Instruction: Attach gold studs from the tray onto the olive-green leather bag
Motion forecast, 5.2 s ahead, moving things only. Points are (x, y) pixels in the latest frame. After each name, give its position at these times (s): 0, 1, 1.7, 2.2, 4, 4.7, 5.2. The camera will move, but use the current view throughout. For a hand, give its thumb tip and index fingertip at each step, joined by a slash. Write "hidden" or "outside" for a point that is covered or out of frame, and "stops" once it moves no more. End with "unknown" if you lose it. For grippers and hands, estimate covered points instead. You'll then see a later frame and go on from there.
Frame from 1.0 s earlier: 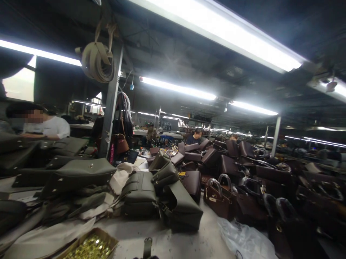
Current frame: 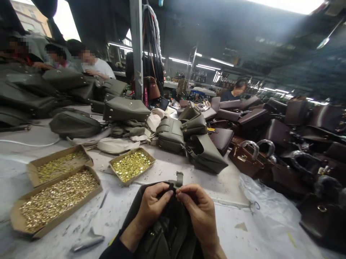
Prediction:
olive-green leather bag with buckle straps: (167, 230) (166, 232) (167, 232) (167, 232) hidden hidden (186, 200)
right hand: (179, 196)/(179, 193) (176, 195)/(172, 198) stops

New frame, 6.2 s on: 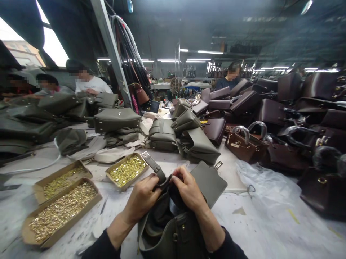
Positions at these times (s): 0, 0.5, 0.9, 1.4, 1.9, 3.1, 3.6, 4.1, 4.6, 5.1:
olive-green leather bag with buckle straps: (176, 219) (176, 224) (172, 226) (170, 227) (170, 230) (173, 218) (173, 220) (174, 223) (173, 233) (177, 232)
left hand: (158, 186)/(162, 186) (162, 177)/(156, 188) (159, 178)/(155, 186) (160, 181)/(157, 189) (160, 181)/(158, 189) (165, 180)/(164, 187) unknown
right hand: (173, 177)/(173, 179) (170, 182)/(170, 183) (163, 190)/(159, 192) (162, 191)/(160, 193) (163, 191)/(162, 193) (158, 187)/(161, 188) unknown

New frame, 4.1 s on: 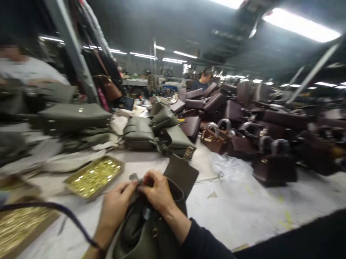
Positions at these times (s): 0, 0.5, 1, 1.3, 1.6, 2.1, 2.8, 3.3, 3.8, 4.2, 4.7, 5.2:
olive-green leather bag with buckle straps: (152, 223) (151, 234) (156, 231) (156, 232) (156, 232) (156, 232) (159, 231) (158, 230) (161, 223) (157, 222) (157, 225) (157, 227)
left hand: (135, 182)/(135, 189) (138, 193)/(138, 186) (137, 186)/(136, 184) (136, 186)/(133, 182) (137, 187)/(133, 182) (133, 185)/(130, 183) (138, 188)/(135, 184) (141, 188)/(135, 184) (142, 189)/(133, 186) (141, 188)/(134, 185) (141, 189)/(134, 185) (138, 189)/(130, 185)
right hand: (138, 188)/(143, 185) (145, 189)/(141, 188) (144, 188)/(141, 189) (142, 200)/(139, 196) (141, 204)/(131, 206) (145, 198)/(142, 202) (137, 181)/(136, 181) (140, 185)/(137, 182) (143, 186)/(142, 182) (144, 183)/(145, 180) (143, 183)/(146, 180) (142, 191)/(140, 188)

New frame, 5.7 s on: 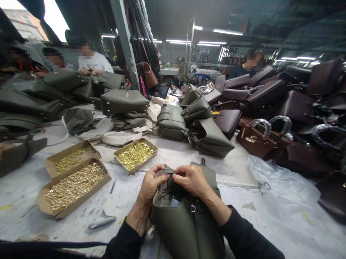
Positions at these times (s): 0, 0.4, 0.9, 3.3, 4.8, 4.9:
left hand: (170, 175)/(163, 169) (171, 177)/(164, 171) (173, 177)/(166, 173) (176, 166)/(171, 169) (169, 182)/(169, 176) (167, 183)/(167, 177)
right hand: (176, 176)/(173, 177) (176, 177)/(177, 180) (177, 176)/(175, 178) (175, 177)/(175, 169) (175, 174)/(174, 162) (175, 175)/(173, 159)

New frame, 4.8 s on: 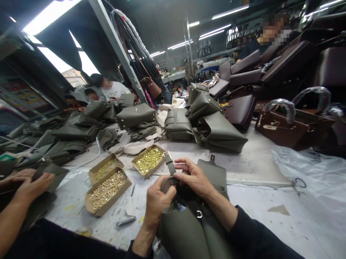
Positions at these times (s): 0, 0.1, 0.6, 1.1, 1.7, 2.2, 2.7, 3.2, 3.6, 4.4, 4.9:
olive-green leather bag with buckle straps: (195, 219) (195, 219) (195, 225) (191, 231) (178, 217) (173, 207) (176, 197) (149, 209) (145, 212) (156, 204) (183, 227)
small gold stud: hidden hidden hidden hidden hidden hidden hidden hidden hidden (106, 188) (153, 186)
left hand: (173, 184)/(174, 179) (171, 185)/(172, 179) (168, 193)/(168, 188) (163, 207)/(164, 200) (162, 210)/(163, 202) (162, 213)/(164, 207) (173, 209)/(174, 206) (149, 197)/(145, 189) (92, 189)/(99, 190) (168, 208)/(173, 204) (159, 212)/(159, 207)
right hand: (175, 176)/(176, 164) (174, 177)/(174, 162) (172, 189)/(169, 195) (174, 205)/(169, 212) (174, 206)/(168, 215) unknown

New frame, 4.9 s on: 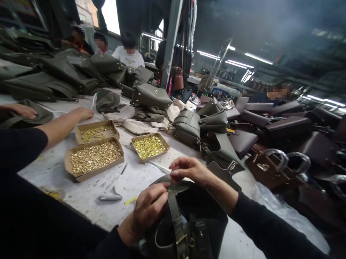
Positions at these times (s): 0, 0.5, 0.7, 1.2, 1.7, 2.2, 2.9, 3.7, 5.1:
olive-green leather bag with buckle straps: (192, 223) (220, 235) (223, 239) (222, 240) (221, 240) (221, 243) (223, 243) (221, 244) (221, 246)
small gold stud: (170, 175) (195, 191) (198, 196) (197, 197) (194, 199) (193, 199) (195, 200) (195, 203) (193, 202)
left hand: (165, 201)/(170, 197) (183, 208)/(190, 203) (185, 208)/(193, 205) (187, 205)/(192, 206) (185, 203)/(189, 207) (186, 205)/(192, 208) (184, 207)/(191, 208) (185, 209)/(191, 209) (188, 211)/(194, 210)
right hand: (171, 173)/(170, 170) (197, 193)/(191, 191) (199, 195)/(195, 197) (197, 194)/(192, 197) (192, 197)/(192, 200) (192, 198)/(191, 201) (196, 198)/(192, 200) (196, 201)/(190, 202) (194, 204)/(190, 203)

